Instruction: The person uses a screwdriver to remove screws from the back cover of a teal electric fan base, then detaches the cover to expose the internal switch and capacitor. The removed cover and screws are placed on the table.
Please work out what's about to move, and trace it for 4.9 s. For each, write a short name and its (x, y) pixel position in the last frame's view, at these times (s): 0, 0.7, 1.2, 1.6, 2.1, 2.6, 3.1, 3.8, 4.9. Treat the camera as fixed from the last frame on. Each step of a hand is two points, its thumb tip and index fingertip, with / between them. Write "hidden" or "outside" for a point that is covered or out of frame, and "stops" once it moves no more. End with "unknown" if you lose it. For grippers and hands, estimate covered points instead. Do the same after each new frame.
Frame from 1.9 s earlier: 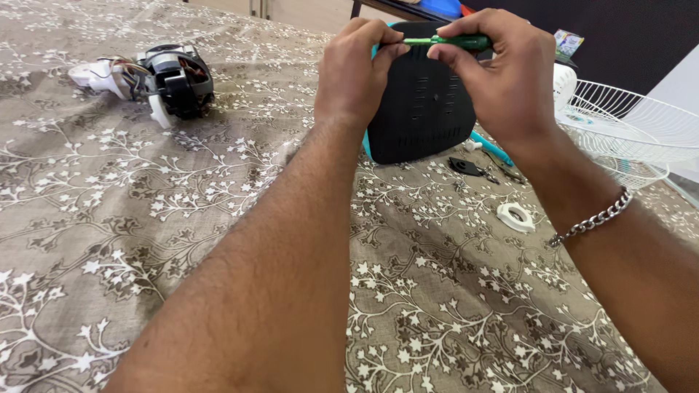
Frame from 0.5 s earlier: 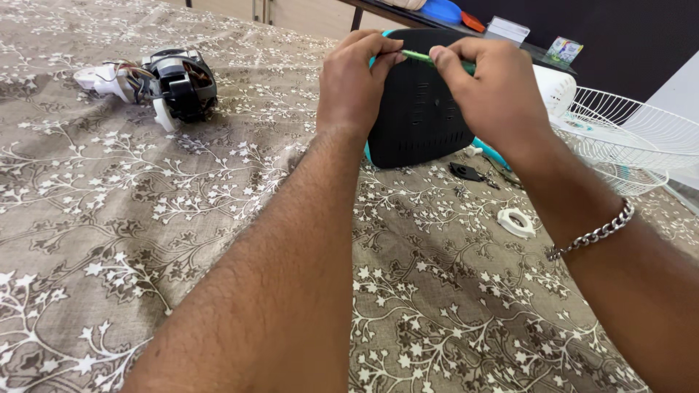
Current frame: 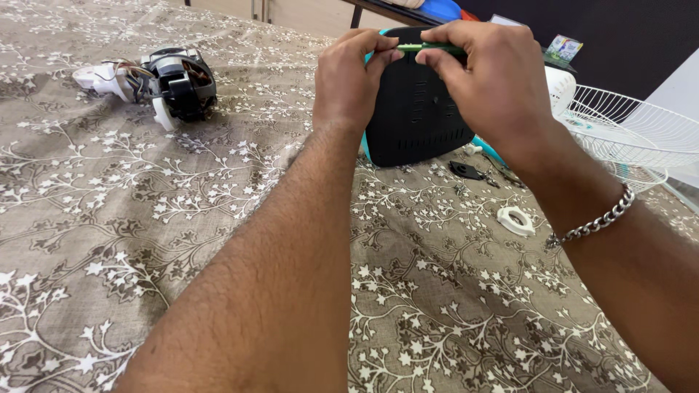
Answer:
green screwdriver: (435, 47) (439, 54) (442, 66) (433, 70) (453, 73) (454, 73) (447, 75) (442, 61) (454, 52)
left hand: (399, 49)/(390, 44) (397, 79)/(390, 43) (397, 88)/(389, 47) (384, 87)/(377, 52) (386, 96)/(387, 59) (388, 97)/(386, 61) (401, 76)/(389, 58) (392, 81)/(387, 53) (413, 54)/(409, 41)
right hand: (429, 59)/(437, 42) (432, 36)/(438, 55) (428, 61)/(448, 63) (417, 61)/(436, 68) (451, 53)/(458, 73) (444, 63)/(450, 93) (450, 53)/(456, 103) (430, 77)/(438, 50) (455, 32)/(466, 34)

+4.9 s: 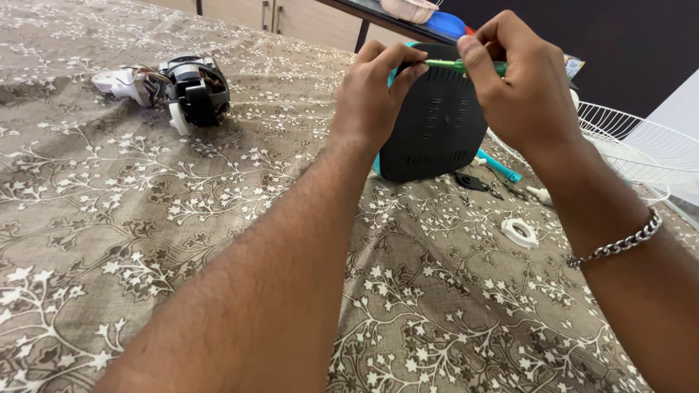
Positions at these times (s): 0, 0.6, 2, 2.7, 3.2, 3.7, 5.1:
green screwdriver: (464, 67) (456, 60) (449, 72) (461, 67) (461, 68) (475, 69) (497, 145)
left hand: (424, 67)/(420, 55) (416, 65)/(414, 56) (408, 67)/(404, 58) (419, 74)/(411, 51) (415, 76)/(412, 50) (417, 69)/(415, 56) (415, 61)/(407, 53)
right hand: (465, 47)/(476, 50) (446, 45)/(457, 31) (453, 81)/(454, 58) (465, 73)/(477, 46) (470, 62)/(469, 44) (473, 66)/(480, 60) (492, 150)/(490, 135)

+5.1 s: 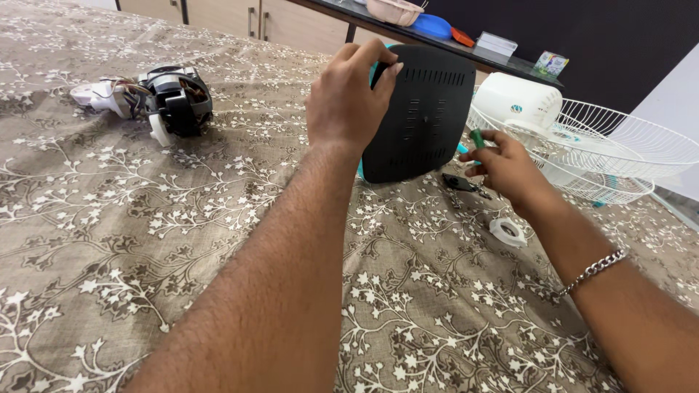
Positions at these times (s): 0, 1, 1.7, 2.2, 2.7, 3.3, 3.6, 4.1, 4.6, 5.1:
green screwdriver: (481, 147) (445, 156) (470, 157) (479, 171) (481, 189) (528, 151) (490, 139) (485, 137) (486, 134) (511, 132)
black vented base cover: (421, 115) (421, 113) (412, 109) (412, 109) (412, 111) (381, 104) (391, 102) (403, 108) (408, 112) (423, 112)
teal fan base: (415, 112) (414, 111) (402, 110) (402, 110) (404, 110) (380, 102) (388, 99) (401, 104) stops
left hand: (394, 68)/(386, 60) (397, 70)/(394, 58) (456, 150)/(467, 112) (465, 184)/(478, 134) (380, 136)/(334, 80) (343, 81)/(295, 65) (349, 71)/(311, 64) (371, 72)/(301, 71) (385, 66)/(307, 57) (396, 56)/(373, 55)
right hand: (476, 153)/(473, 137) (433, 159)/(429, 163) (450, 169)/(448, 175) (463, 178)/(458, 192) (465, 204)/(461, 200) (535, 121)/(520, 138) (471, 135)/(461, 130) (450, 123)/(465, 139) (457, 112)/(458, 129) (508, 116)/(480, 136)

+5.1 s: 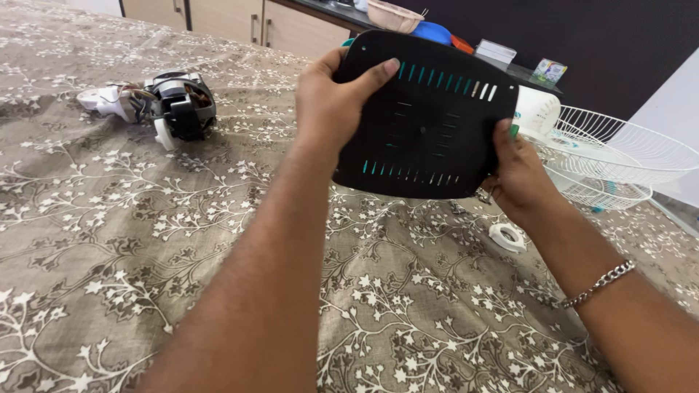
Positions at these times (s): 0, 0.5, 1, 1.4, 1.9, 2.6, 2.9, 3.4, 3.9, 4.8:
green screwdriver: (510, 139) (503, 178) (498, 214) hidden hidden (499, 220) stops
black vented base cover: (423, 118) (431, 172) (405, 268) (405, 268) (401, 266) (384, 252) stops
left hand: (396, 64)/(374, 62) (397, 174)/(385, 159) (364, 137)/(363, 150) (414, 181)/(390, 175) (422, 207)/(384, 192) (405, 196)/(378, 183) (407, 193)/(378, 185) (406, 189)/(376, 186) (408, 187)/(377, 184) (366, 114)/(357, 143)
right hand: (507, 123)/(480, 142) (489, 175)/(484, 168) (462, 206)/(462, 186) (456, 209)/(449, 197) (459, 210)/(456, 203) (452, 218)/(453, 207) (456, 215)/(454, 206) (462, 222)/(459, 206) (459, 218)/(456, 206) (459, 217)/(458, 211)

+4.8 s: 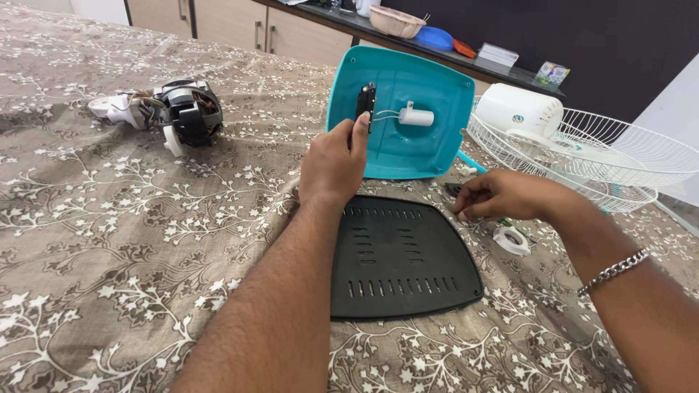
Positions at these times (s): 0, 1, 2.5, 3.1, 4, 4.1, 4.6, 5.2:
black vented base cover: (387, 253) (387, 253) (387, 253) (387, 253) (388, 257) (386, 259) (368, 274) (280, 266)
small metal screws: (460, 216) (417, 203) (152, 215) stops
small metal screw: hidden hidden (466, 215) (436, 205) (169, 202) stops
left hand: (365, 117)/(358, 146) (389, 176)/(376, 179) (388, 177)/(376, 180) (387, 177)/(376, 180) (392, 188)/(373, 188) (399, 190)/(374, 187) (385, 178)/(349, 182) (318, 185)/(296, 188)
right hand: (460, 217)/(459, 212) (425, 206)/(421, 203) (477, 219)/(475, 219) (440, 207)/(437, 205) (441, 264)/(421, 199) (437, 260)/(419, 197) (422, 255)/(405, 194) (407, 234)/(393, 198)

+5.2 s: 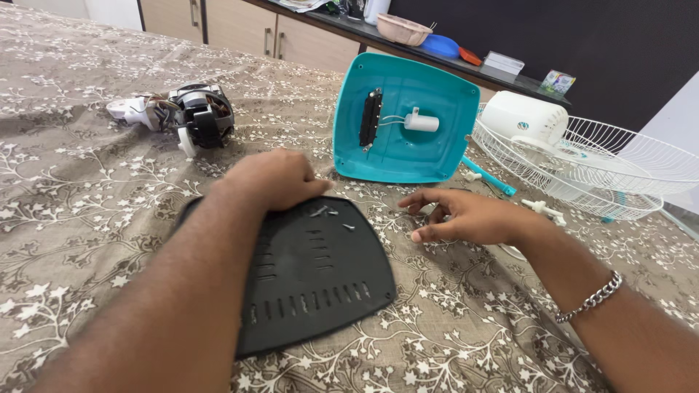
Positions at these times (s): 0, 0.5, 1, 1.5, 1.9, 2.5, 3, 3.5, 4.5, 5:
green screwdriver: hidden hidden (502, 218) (505, 184) (474, 140) (424, 181) (419, 186) (421, 193) (422, 186) (424, 184)
black vented base cover: (289, 269) (213, 276) (178, 276) stops
teal fan base: (406, 118) (406, 118) (406, 118) (411, 116) (422, 126) (430, 131) (426, 133) stops
left hand: (328, 190)/(306, 193) (224, 188)/(183, 182) (193, 148)/(145, 139) (369, 121)/(334, 102) (376, 135)/(359, 133) (405, 167)/(368, 102) (395, 183)/(401, 148) (393, 181)/(397, 150) (403, 184)/(400, 158) (406, 185)/(400, 160)
right hand: (415, 239)/(401, 204) (421, 224)/(413, 197) (480, 212)/(485, 193) (498, 176)/(496, 172) (482, 141)/(474, 156) (435, 179)/(421, 178) (430, 187)/(414, 192) (431, 186)/(409, 197) (425, 185)/(421, 193) (425, 187)/(427, 186)

